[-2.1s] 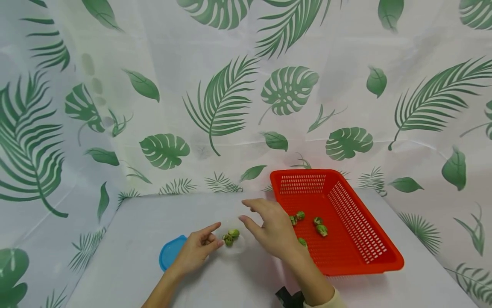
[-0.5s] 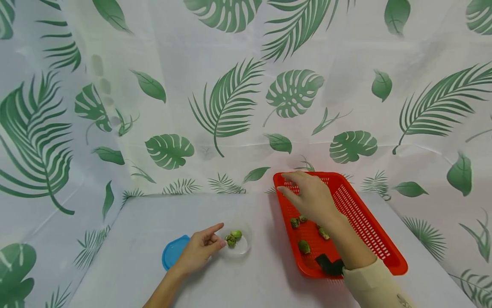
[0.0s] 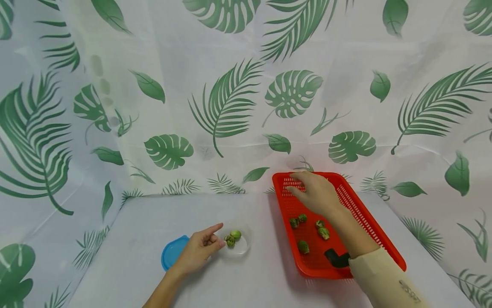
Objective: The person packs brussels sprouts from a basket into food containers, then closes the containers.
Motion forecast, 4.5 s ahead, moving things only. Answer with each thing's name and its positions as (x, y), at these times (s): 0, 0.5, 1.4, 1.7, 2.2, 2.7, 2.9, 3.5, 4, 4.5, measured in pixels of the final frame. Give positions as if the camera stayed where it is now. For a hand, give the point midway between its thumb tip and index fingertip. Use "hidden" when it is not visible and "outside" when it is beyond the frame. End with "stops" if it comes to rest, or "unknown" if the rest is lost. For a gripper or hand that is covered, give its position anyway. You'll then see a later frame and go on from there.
right hand: (297, 182) (303, 189) (305, 201) (305, 205) (306, 211) (307, 215) (308, 216) (309, 219) stops

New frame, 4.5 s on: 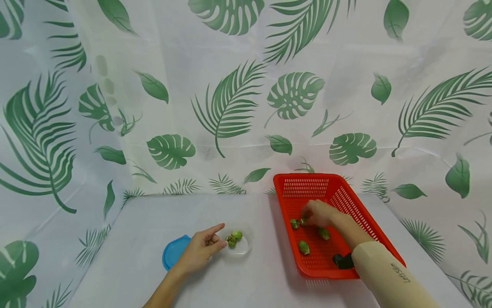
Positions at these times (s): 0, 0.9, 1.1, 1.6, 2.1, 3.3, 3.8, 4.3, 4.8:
small green brussels sprout: (303, 222) (303, 211) (303, 209) (301, 203) (299, 199) (288, 193) (277, 193) (267, 194) (259, 194)
right hand: (309, 222) (308, 213) (307, 209) (306, 204) (304, 200) (292, 195) (281, 195) (271, 197) (265, 197)

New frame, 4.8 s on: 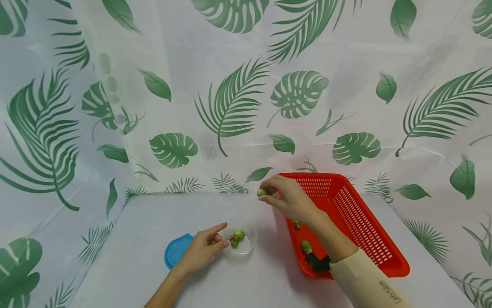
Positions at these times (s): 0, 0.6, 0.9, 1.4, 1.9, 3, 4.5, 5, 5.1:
small green brussels sprout: (262, 193) (252, 197) (249, 199) (244, 206) (239, 215) (238, 227) (241, 234) stops
right hand: (267, 197) (257, 200) (254, 202) (249, 208) (244, 217) (244, 228) (247, 235) stops

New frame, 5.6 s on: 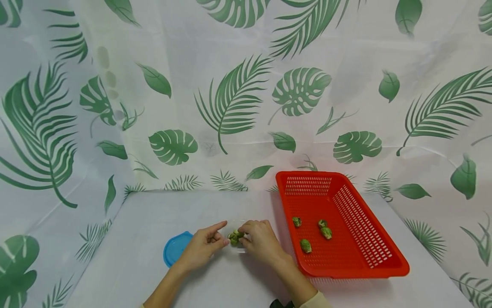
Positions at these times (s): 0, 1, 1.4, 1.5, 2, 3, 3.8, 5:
right hand: (247, 235) (245, 230) (245, 227) (245, 226) (249, 220) (265, 209) (278, 200) (299, 191)

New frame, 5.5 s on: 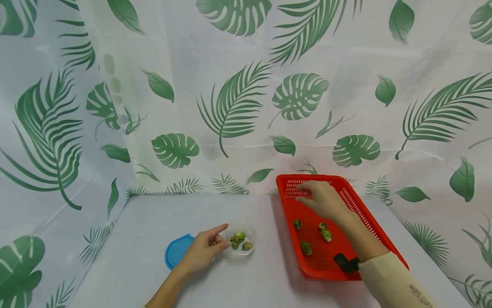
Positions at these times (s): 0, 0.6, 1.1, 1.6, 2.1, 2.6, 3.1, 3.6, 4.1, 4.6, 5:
right hand: (304, 195) (306, 201) (305, 205) (305, 209) (304, 216) (303, 223) (303, 225) (303, 227) (303, 228) (303, 228) (303, 224)

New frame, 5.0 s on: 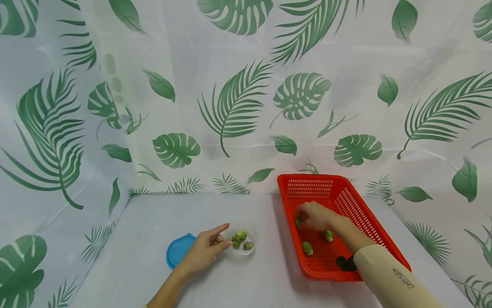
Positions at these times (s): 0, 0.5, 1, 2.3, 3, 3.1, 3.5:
small green brussels sprout: (298, 222) (299, 213) (298, 205) (285, 197) (275, 196) (273, 197) (266, 197)
right hand: (304, 224) (305, 215) (303, 206) (290, 198) (281, 198) (279, 199) (271, 200)

